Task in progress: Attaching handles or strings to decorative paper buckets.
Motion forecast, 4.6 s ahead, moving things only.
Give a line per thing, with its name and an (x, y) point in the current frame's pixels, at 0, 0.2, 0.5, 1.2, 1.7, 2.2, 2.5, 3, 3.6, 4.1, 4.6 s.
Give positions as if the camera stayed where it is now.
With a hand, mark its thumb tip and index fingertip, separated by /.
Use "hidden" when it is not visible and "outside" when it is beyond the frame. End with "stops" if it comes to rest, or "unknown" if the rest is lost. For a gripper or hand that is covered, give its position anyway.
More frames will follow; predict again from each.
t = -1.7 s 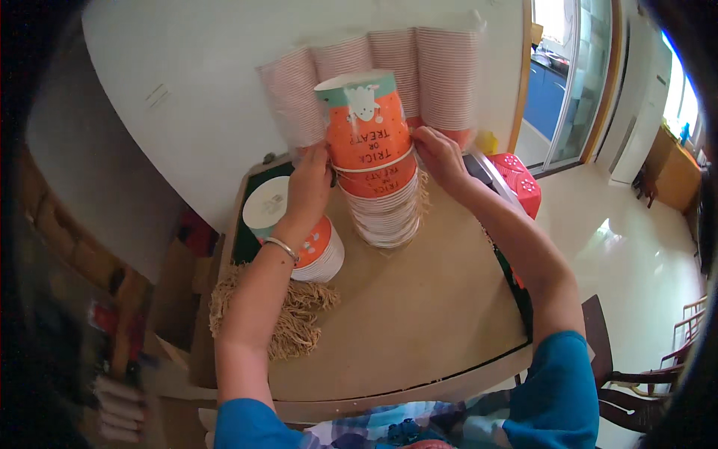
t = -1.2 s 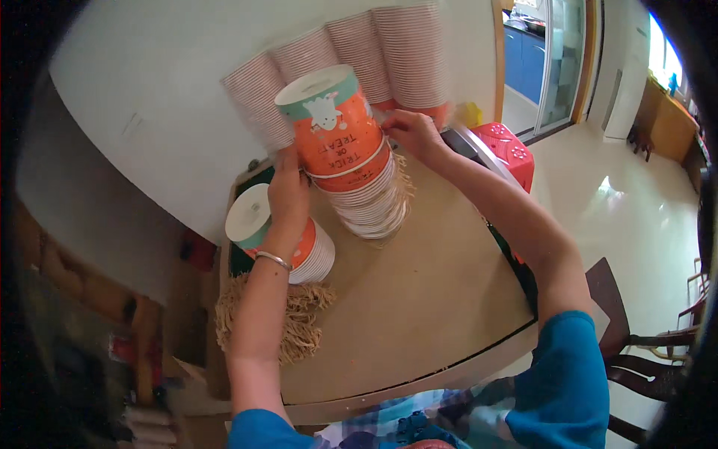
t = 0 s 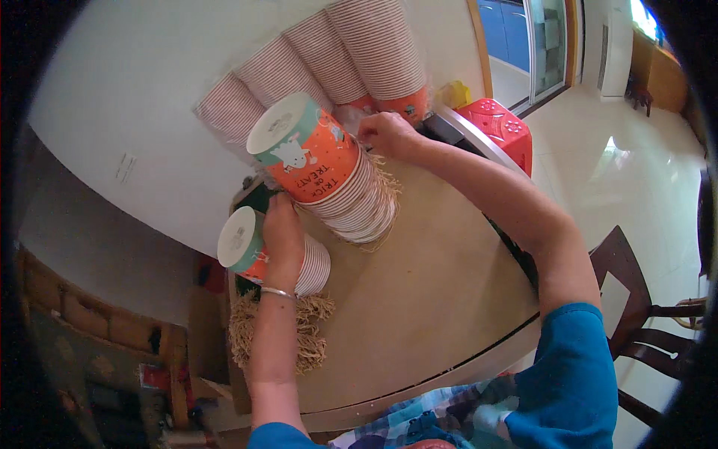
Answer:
orange trick-or-treat paper bucket: (305, 152) (306, 150) (307, 150) (311, 146) (307, 152) (310, 146) (284, 163) stops
orange Halloween paper bucket: (251, 245) (251, 245) (251, 245) (251, 245) (251, 245) (251, 245) (251, 245) (260, 248) (241, 242) (208, 231) (204, 277)
left hand: (289, 210)/(288, 197) (294, 221)/(289, 205) (307, 217)/(289, 193) (335, 246)/(334, 238) (318, 262)/(315, 258) (324, 343)/(321, 339) (261, 310)/(249, 300) (250, 251)/(228, 229) (232, 243)/(204, 217) (203, 232)/(178, 206) (178, 265)/(160, 228)
right hand: (364, 138)/(361, 136) (378, 129)/(373, 125) (366, 144)/(360, 137) (393, 205)/(384, 203) (269, 134)/(264, 100) (283, 130)/(279, 121) (248, 171)/(228, 147) (262, 241)/(254, 189) (248, 232)/(229, 187) (207, 219)/(194, 169) (189, 246)/(181, 191)

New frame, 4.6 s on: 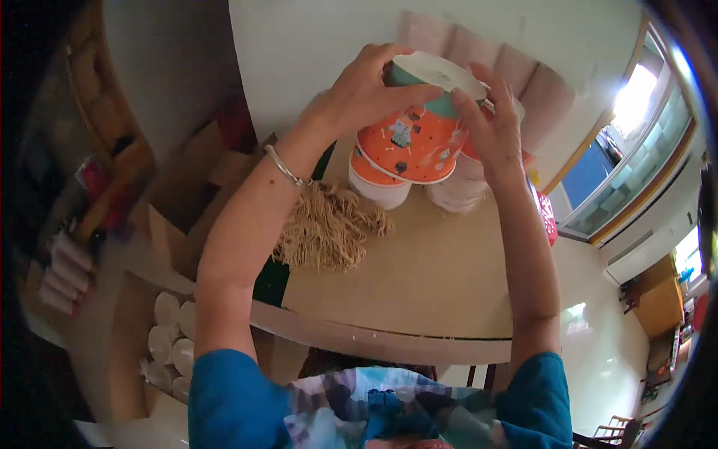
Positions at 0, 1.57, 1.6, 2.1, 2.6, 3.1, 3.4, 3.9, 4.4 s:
orange Halloween paper bucket: (417, 121) (441, 239) (438, 236) (416, 286) (404, 280) (410, 296) (414, 284) (430, 278) (436, 276)
left hand: (436, 95)/(410, 55) (464, 183)/(438, 167) (460, 182)/(435, 171) (405, 228)/(411, 252) (386, 248)/(391, 264) (381, 277)/(380, 292) (352, 278)/(352, 288) (318, 277)/(317, 273) (341, 258)/(345, 250)
right hand: (449, 96)/(469, 69) (517, 201)/(505, 174) (511, 201)/(499, 178) (436, 237)/(423, 247) (418, 250)/(411, 250) (401, 249)/(406, 251) (427, 220)/(425, 229) (447, 243)/(450, 239) (455, 240)/(461, 239)

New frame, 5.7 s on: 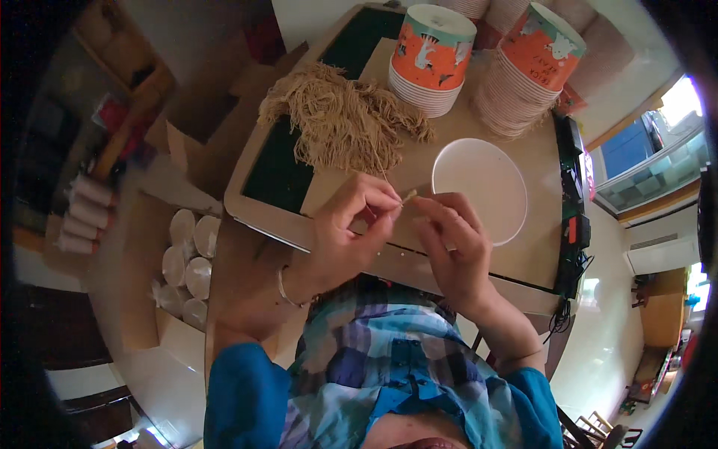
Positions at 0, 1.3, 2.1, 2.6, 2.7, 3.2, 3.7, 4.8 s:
orange Halloween paper bucket: (479, 192) (479, 192) (479, 192) (465, 197) (464, 199) (459, 210) (459, 219) (461, 220)
piece of jute twine: (402, 201) (432, 242) (512, 288) (604, 213) (603, 211) (522, 176) (519, 194) (514, 201)
left hand: (394, 213)/(393, 207) (435, 239)/(416, 243) (501, 292)/(500, 292) (426, 173)/(422, 150) (434, 174)/(431, 157) (431, 167)/(437, 152) (438, 166)/(448, 154) (443, 167)/(454, 153)
right hand: (416, 232)/(416, 214) (434, 252)/(432, 249) (519, 299)/(523, 293) (635, 209)/(635, 185) (645, 197)/(646, 169) (476, 209)/(478, 200) (455, 225)/(457, 221) (451, 223)/(446, 226)

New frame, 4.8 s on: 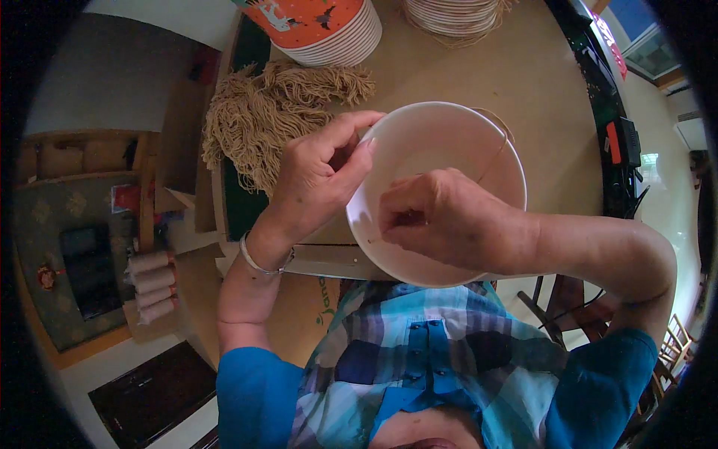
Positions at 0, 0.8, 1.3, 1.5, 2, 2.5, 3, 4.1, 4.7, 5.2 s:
orange Halloween paper bucket: (435, 194) (437, 194) (437, 194) (436, 195) (432, 196) (423, 200) (425, 200) (410, 210) stops
piece of jute twine: (497, 155) (491, 162) (496, 161) (495, 163) (373, 241) (375, 232) (349, 239) (385, 213) (368, 227) (385, 248)
left hand: (370, 146)/(378, 118) (367, 142)/(372, 124) (361, 252)/(360, 234) (370, 252)/(363, 237) (369, 246)/(371, 232) (371, 244)/(366, 233) (321, 243)/(322, 244) (371, 200)/(369, 191) (359, 219)/(354, 210) (390, 275)/(405, 267)
right hand: (396, 230)/(394, 233) (389, 234)/(385, 232) (388, 240)/(384, 234) (387, 240)/(384, 234) (387, 241)/(385, 236) (393, 238)/(388, 234) (397, 238)/(397, 234) (413, 247)/(385, 227) (396, 231)/(409, 237) (383, 232)/(393, 252)

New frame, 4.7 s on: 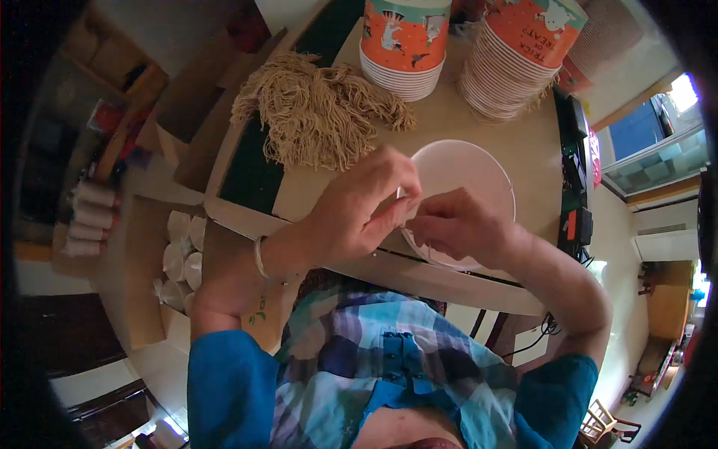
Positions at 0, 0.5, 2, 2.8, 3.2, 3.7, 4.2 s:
piece of jute twine: (404, 216) (412, 235) (408, 229) (409, 226) (408, 228) (408, 230) (415, 231)
left hand: (408, 204)/(416, 193) (405, 261)/(427, 252) (402, 231)/(401, 227) (400, 228)/(404, 230) (404, 241)/(402, 236) (400, 239)/(404, 236) (400, 233)/(409, 234)

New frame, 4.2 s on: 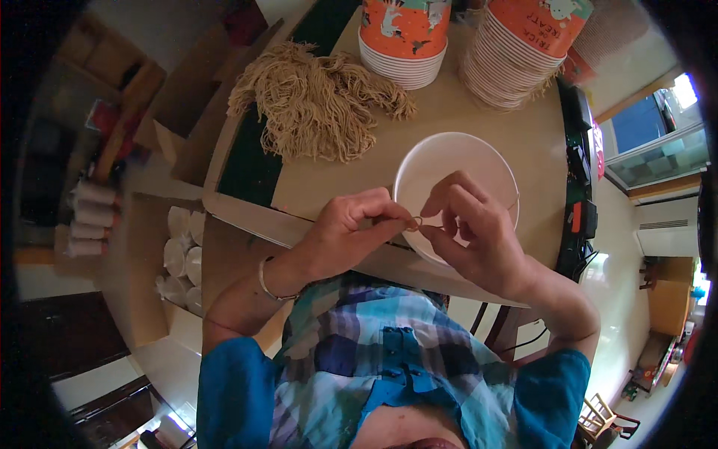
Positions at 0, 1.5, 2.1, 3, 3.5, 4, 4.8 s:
left hand: (403, 226)/(412, 227) (408, 234)/(412, 222) (408, 235)/(413, 230) (409, 231)/(416, 225) (410, 234)/(415, 225) (401, 234)/(404, 227) (393, 243)/(396, 237)
right hand: (430, 229)/(430, 217) (428, 232)/(430, 226) (426, 231)/(430, 226) (425, 235)/(422, 221) (428, 228)/(428, 222) (436, 235)/(439, 229) (442, 230)/(442, 227)

